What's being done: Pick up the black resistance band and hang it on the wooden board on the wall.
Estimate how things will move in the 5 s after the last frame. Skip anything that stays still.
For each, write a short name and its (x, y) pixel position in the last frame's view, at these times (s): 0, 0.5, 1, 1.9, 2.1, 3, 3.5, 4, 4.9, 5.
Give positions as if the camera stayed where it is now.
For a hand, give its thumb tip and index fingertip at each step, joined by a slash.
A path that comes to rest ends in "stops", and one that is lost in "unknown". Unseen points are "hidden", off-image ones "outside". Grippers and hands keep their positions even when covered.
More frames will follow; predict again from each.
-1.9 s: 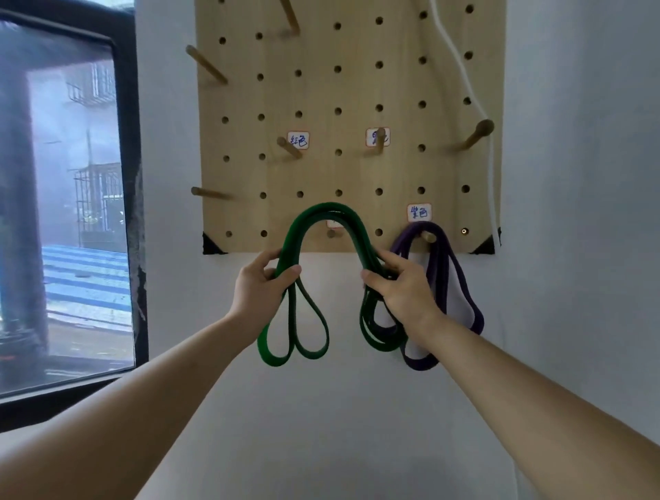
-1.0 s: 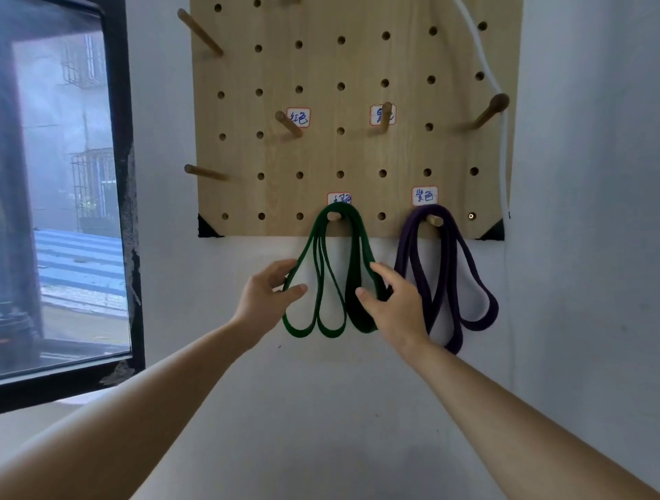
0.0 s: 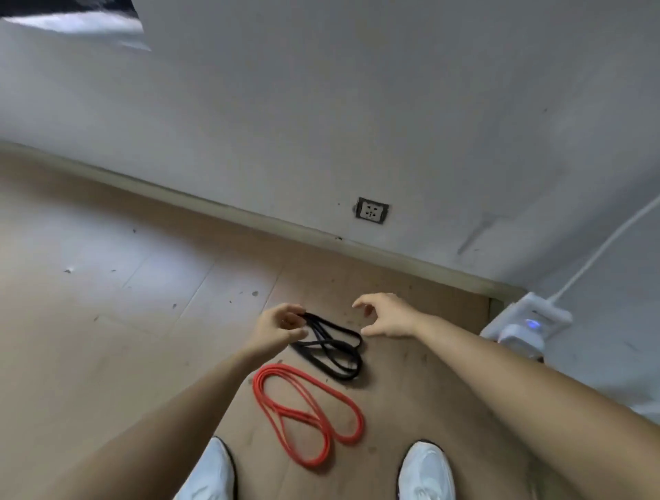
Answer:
black resistance band: (329, 345) (319, 336) (321, 334) (328, 327) (331, 324) (378, 181) hidden hidden hidden hidden
left hand: (303, 336)/(304, 316) (305, 342)/(285, 324) (303, 332)/(293, 329) (309, 328)/(304, 305) (316, 322)/(321, 296) (343, 172)/(354, 139) unknown
right hand: (360, 335)/(354, 309) (341, 347)/(348, 325) (337, 352)/(344, 331) (344, 333)/(350, 314) (338, 319)/(337, 288) (415, 151)/(405, 140) unknown

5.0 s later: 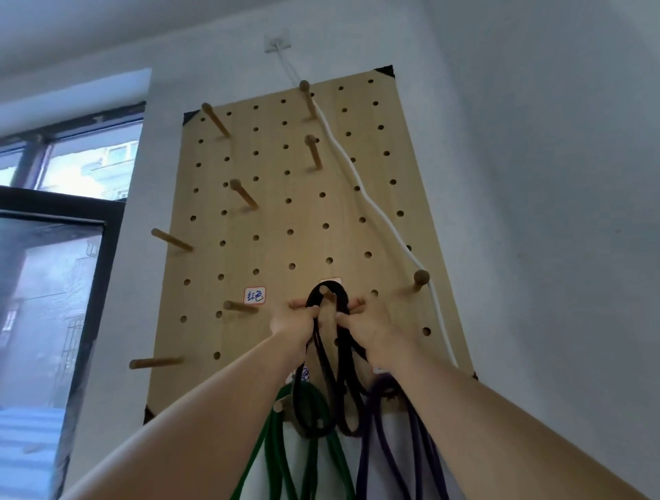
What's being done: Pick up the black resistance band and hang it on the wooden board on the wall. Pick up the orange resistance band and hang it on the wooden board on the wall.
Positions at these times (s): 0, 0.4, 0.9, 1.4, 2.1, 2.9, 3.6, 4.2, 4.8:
left hand: (315, 308)/(309, 303) (311, 312)/(310, 300) (305, 338)/(312, 324) outside/(301, 493) unknown
right hand: (335, 315)/(346, 311) (329, 331)/(333, 316) (359, 342)/(353, 336) (342, 460)/(338, 447) unknown

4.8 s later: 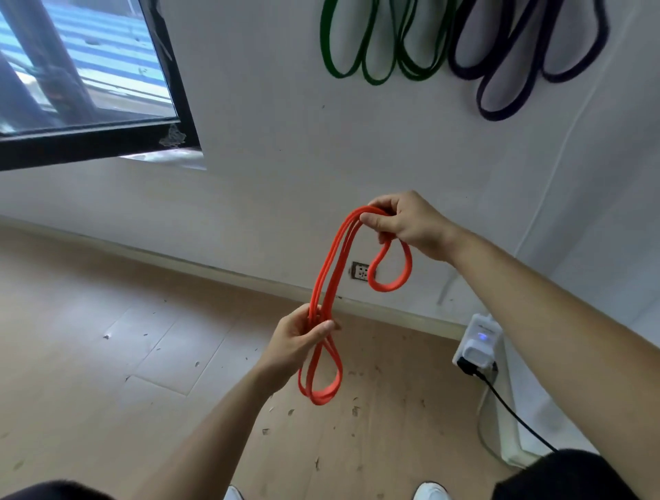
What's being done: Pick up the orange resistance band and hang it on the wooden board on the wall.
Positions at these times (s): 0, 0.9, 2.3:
orange resistance band: (342, 283) outside outside
left hand: (333, 325)/(334, 321) outside outside
right hand: (361, 218)/(360, 223) outside outside

